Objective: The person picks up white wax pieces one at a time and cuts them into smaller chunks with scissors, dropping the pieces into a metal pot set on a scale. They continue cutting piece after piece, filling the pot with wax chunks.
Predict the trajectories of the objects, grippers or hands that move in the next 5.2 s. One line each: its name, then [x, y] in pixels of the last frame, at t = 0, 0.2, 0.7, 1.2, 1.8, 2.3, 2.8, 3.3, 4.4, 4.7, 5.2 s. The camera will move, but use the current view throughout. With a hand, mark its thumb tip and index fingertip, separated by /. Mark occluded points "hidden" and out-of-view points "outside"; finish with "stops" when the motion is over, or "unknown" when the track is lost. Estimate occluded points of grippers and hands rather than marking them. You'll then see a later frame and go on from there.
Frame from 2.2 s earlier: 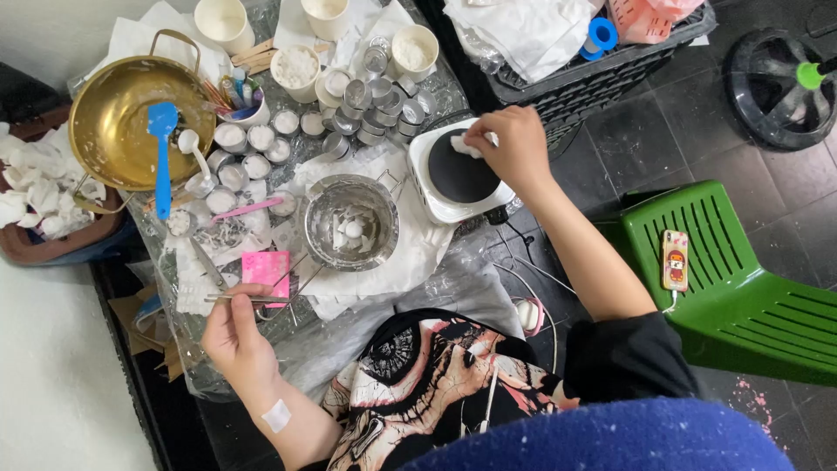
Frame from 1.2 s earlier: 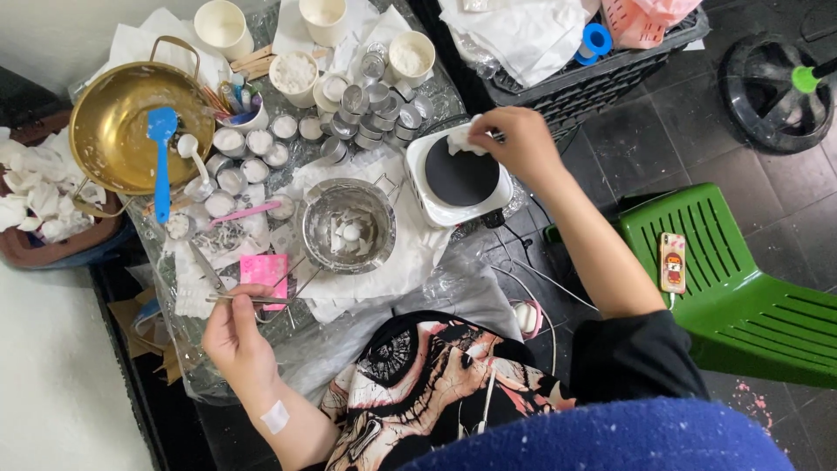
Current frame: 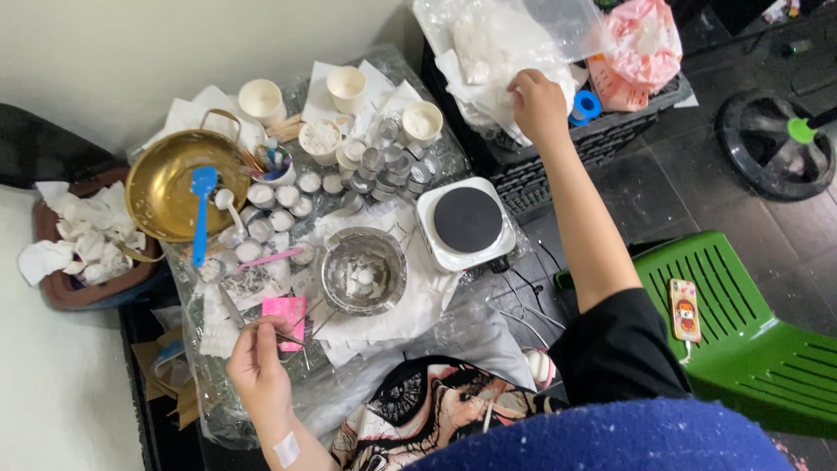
metal tweezers: [275, 334] [278, 330] [297, 326] [285, 308] [281, 309] [311, 309] [315, 307] [313, 306] [300, 281] stops
tealight tin with white wax: hidden hidden hidden hidden [341, 129] [391, 201] [459, 205] [470, 223] stops
left hand: [266, 324]/[280, 321] [271, 323]/[281, 315] [295, 321]/[285, 305] [283, 309]/[282, 293] [282, 312]/[279, 298] [318, 314]/[314, 301] [323, 314]/[318, 301] [320, 313]/[316, 298] [305, 290]/[300, 276] stops
right hand: [515, 94]/[511, 88] [513, 96]/[521, 72] [493, 313]/[464, 284] [393, 215]/[388, 203] [332, 145]/[330, 125] [403, 190]/[372, 186] [459, 223]/[449, 191] [446, 179]/[439, 149] [400, 160]/[387, 146] [404, 171]/[386, 150] [405, 154]/[389, 129]

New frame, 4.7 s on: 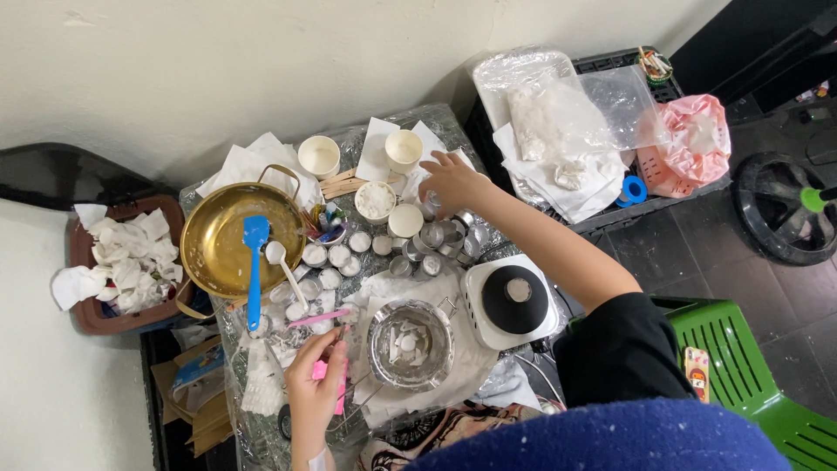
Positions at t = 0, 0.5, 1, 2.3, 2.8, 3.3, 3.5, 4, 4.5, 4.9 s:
metal tweezers: [336, 336] [335, 338] [330, 339] [353, 347] hidden hidden hidden [375, 398] [375, 389] [375, 389]
tealight tin with white wax: hidden hidden hidden [435, 257] [433, 339] [424, 361] [421, 359] [420, 365] [413, 356] [411, 359]
left hand: [343, 346]/[337, 330] [340, 346]/[336, 329] [337, 347]/[333, 328] [351, 344]/[358, 334] [432, 368]/[409, 342] [422, 386]/[399, 378] [412, 382]/[395, 383] [402, 383]/[387, 394] [404, 377]/[381, 389] [410, 377]/[385, 387]
right hand: [444, 223]/[427, 200] [447, 207]/[433, 181] [432, 206]/[422, 186] [448, 280]/[420, 248] [453, 336]/[420, 333] [446, 361]/[410, 365] [443, 359]/[410, 353] [419, 390]/[416, 348] [428, 374]/[423, 344] [431, 365]/[423, 350]

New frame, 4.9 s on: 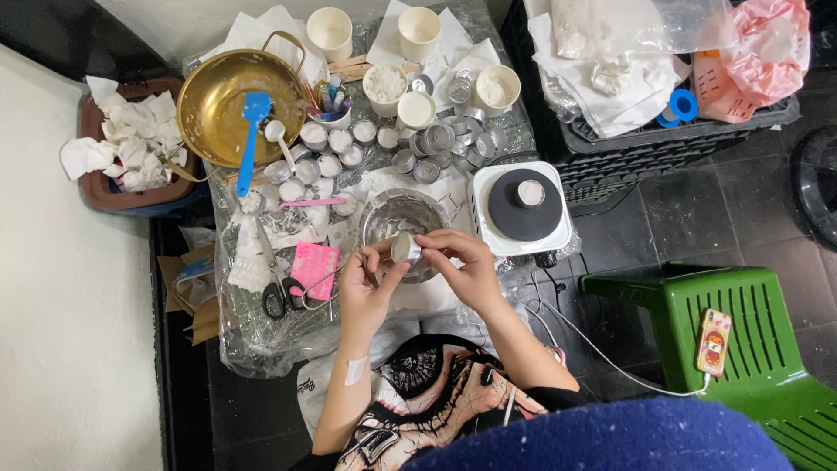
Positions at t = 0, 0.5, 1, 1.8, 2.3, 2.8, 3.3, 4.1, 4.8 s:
metal tweezers: [366, 270] [370, 270] [381, 272] [338, 282] [311, 288] [292, 288] [358, 265] [294, 279] [344, 282]
tealight tin with white wax: [407, 247] [402, 246] [406, 255] [464, 240] [546, 229] [543, 226] [538, 237] stops
steel melting pot with wire handle: [403, 229] [403, 229] [403, 229] [403, 229] [403, 229] [403, 229] [401, 242] [396, 252] [393, 264]
left hand: [403, 265]/[376, 270] [404, 264]/[381, 270] [416, 271]/[404, 244] [420, 273]/[391, 277] [329, 272]/[314, 274] [299, 280]/[307, 273] [360, 276]/[359, 242] [291, 286]/[279, 273] [343, 296]/[336, 278]
right hand: [426, 255]/[419, 239] [415, 260]/[416, 243] [424, 244]/[424, 239] [453, 261]/[470, 226] [532, 246]/[567, 214] [539, 241]/[572, 216] [415, 260]/[391, 251] [440, 261]/[431, 243] [427, 287]/[402, 269]

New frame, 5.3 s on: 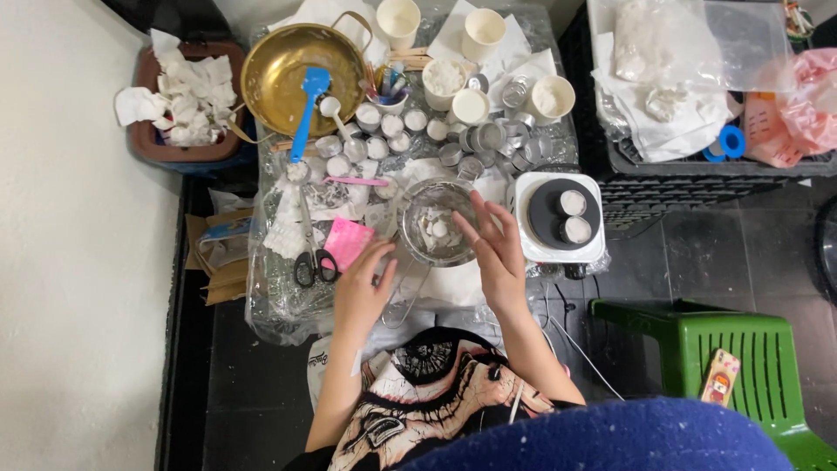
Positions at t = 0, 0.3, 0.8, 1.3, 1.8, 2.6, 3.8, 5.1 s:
textured white wax sheet: [285, 229] [285, 229] [285, 229] [285, 229] [285, 229] [283, 224] [269, 233] [361, 227]
black-handled scissors: [313, 245] [313, 245] [313, 245] [313, 245] [313, 245] [313, 245] [313, 245] [433, 255]
left hand: [394, 262]/[389, 246] [395, 254]/[392, 238] [454, 246]/[456, 222] [429, 238]/[419, 239] [300, 241]/[268, 226] [295, 238]/[267, 230] [271, 232]/[245, 226] [358, 234]/[351, 221]
right hand: [478, 240]/[487, 206] [479, 244]/[488, 186] [492, 241]/[482, 177] [468, 223]/[481, 174] [467, 233]/[470, 182] [467, 237]/[504, 167] [369, 278]/[368, 259] [438, 297]/[432, 258]

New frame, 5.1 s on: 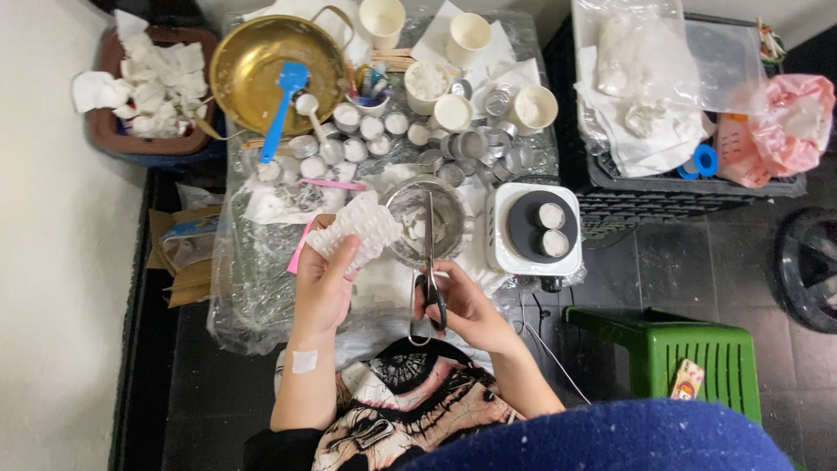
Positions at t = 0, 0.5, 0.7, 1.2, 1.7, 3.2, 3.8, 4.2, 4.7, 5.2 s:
textured white wax sheet: [356, 232] [399, 228] [401, 223] [405, 223] [408, 223] [401, 207] [401, 207] [407, 210] [414, 212] [418, 219]
black-handled scissors: [429, 271] [445, 268] [446, 266] stops
left hand: [352, 239]/[346, 224] [385, 237]/[386, 214] [385, 235]/[387, 211] [399, 238]/[394, 219] [411, 241]/[397, 223] [402, 229]/[393, 197] [402, 227]/[394, 197] [400, 226]/[401, 203] [386, 224]/[408, 211] [393, 223]/[412, 220]
right hand: [426, 311]/[423, 269] [458, 327]/[432, 266] [459, 316]/[434, 267] [451, 311]/[435, 267] [439, 309]/[437, 261] [449, 303]/[432, 264] [453, 307]/[429, 275] [453, 308]/[431, 271] [457, 305]/[436, 266] [449, 308]/[434, 267]

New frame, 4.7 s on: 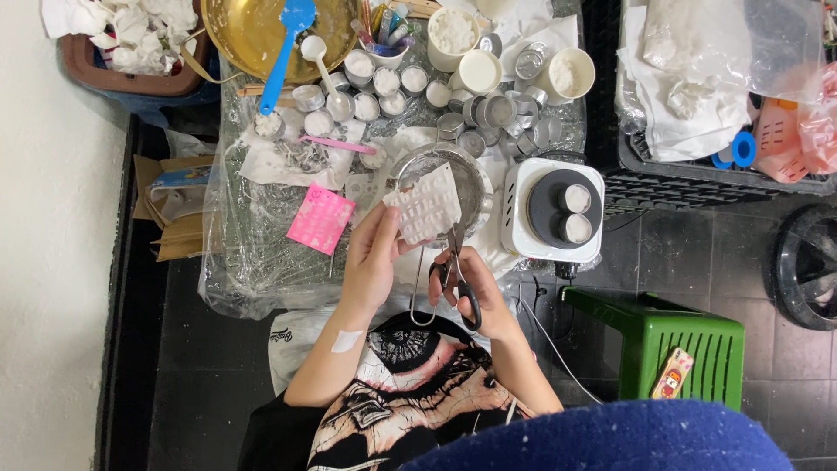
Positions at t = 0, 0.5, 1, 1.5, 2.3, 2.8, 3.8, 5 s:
textured white wax sheet: [424, 205] [427, 214] [425, 216] [419, 214] [420, 213] [418, 213] [406, 202] [416, 201]
black-handled scissors: [454, 259] [453, 258] [449, 260] [444, 259] [444, 258] [445, 259] [443, 273] [445, 279]
left hand: [389, 213]/[414, 199] [397, 212]/[417, 208] [399, 215]/[414, 206] [400, 219]/[411, 207] [407, 221]/[411, 202] [406, 221]/[410, 200] [395, 219]/[386, 197] [412, 225]/[395, 196]
right hand: [462, 306]/[440, 259] [454, 309]/[438, 260] [447, 312]/[437, 264] [436, 311]/[433, 264] [430, 293]/[440, 269] [432, 289]/[441, 271] [433, 313]/[437, 278] [448, 330]/[440, 293]

